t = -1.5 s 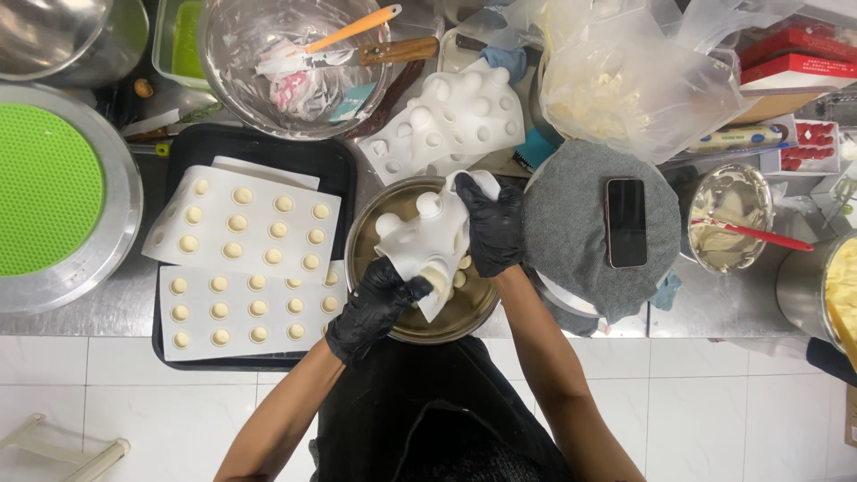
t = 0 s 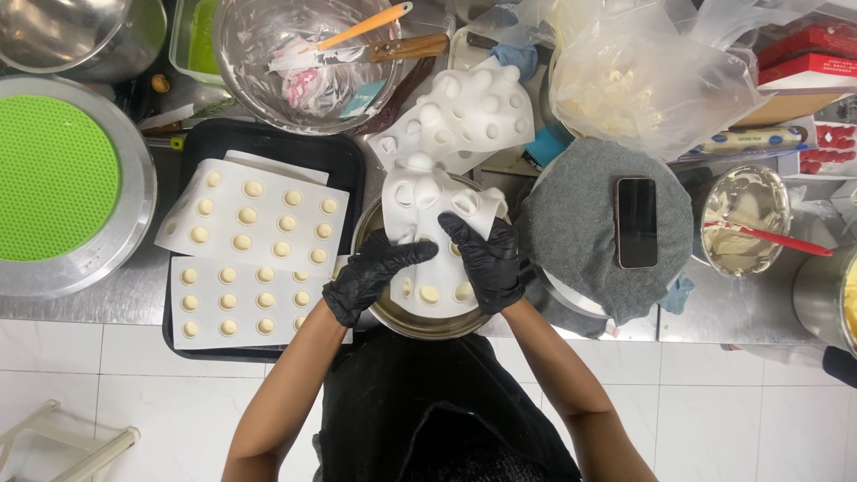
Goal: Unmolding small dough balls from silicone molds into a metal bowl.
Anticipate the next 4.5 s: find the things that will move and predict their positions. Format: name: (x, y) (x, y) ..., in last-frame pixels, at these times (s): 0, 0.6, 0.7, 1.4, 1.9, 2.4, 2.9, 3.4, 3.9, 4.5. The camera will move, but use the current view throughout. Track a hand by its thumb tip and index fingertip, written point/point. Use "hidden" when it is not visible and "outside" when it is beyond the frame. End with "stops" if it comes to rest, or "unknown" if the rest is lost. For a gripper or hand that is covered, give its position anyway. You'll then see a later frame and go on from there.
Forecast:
white silicone mold: (431, 234) (436, 246) (438, 247) (439, 235) (441, 242) (489, 250) (500, 249) (521, 257) (515, 269) (479, 259)
left hand: (431, 252)/(435, 230) (444, 277)/(446, 256) (445, 279)/(444, 264) (435, 238)/(437, 237) (434, 244)/(441, 238) (342, 266)/(343, 239) (360, 207)/(361, 198) (386, 187)/(390, 176) (380, 187)/(385, 182) (431, 260)/(430, 183)
right hand: (446, 228)/(450, 211) (464, 216)/(461, 207) (465, 212)/(462, 202) (484, 244)/(487, 221) (474, 221)/(478, 204) (511, 208)/(484, 195) (503, 227)/(481, 208) (573, 288)/(556, 263) (565, 264)/(555, 231) (502, 263)/(500, 225)

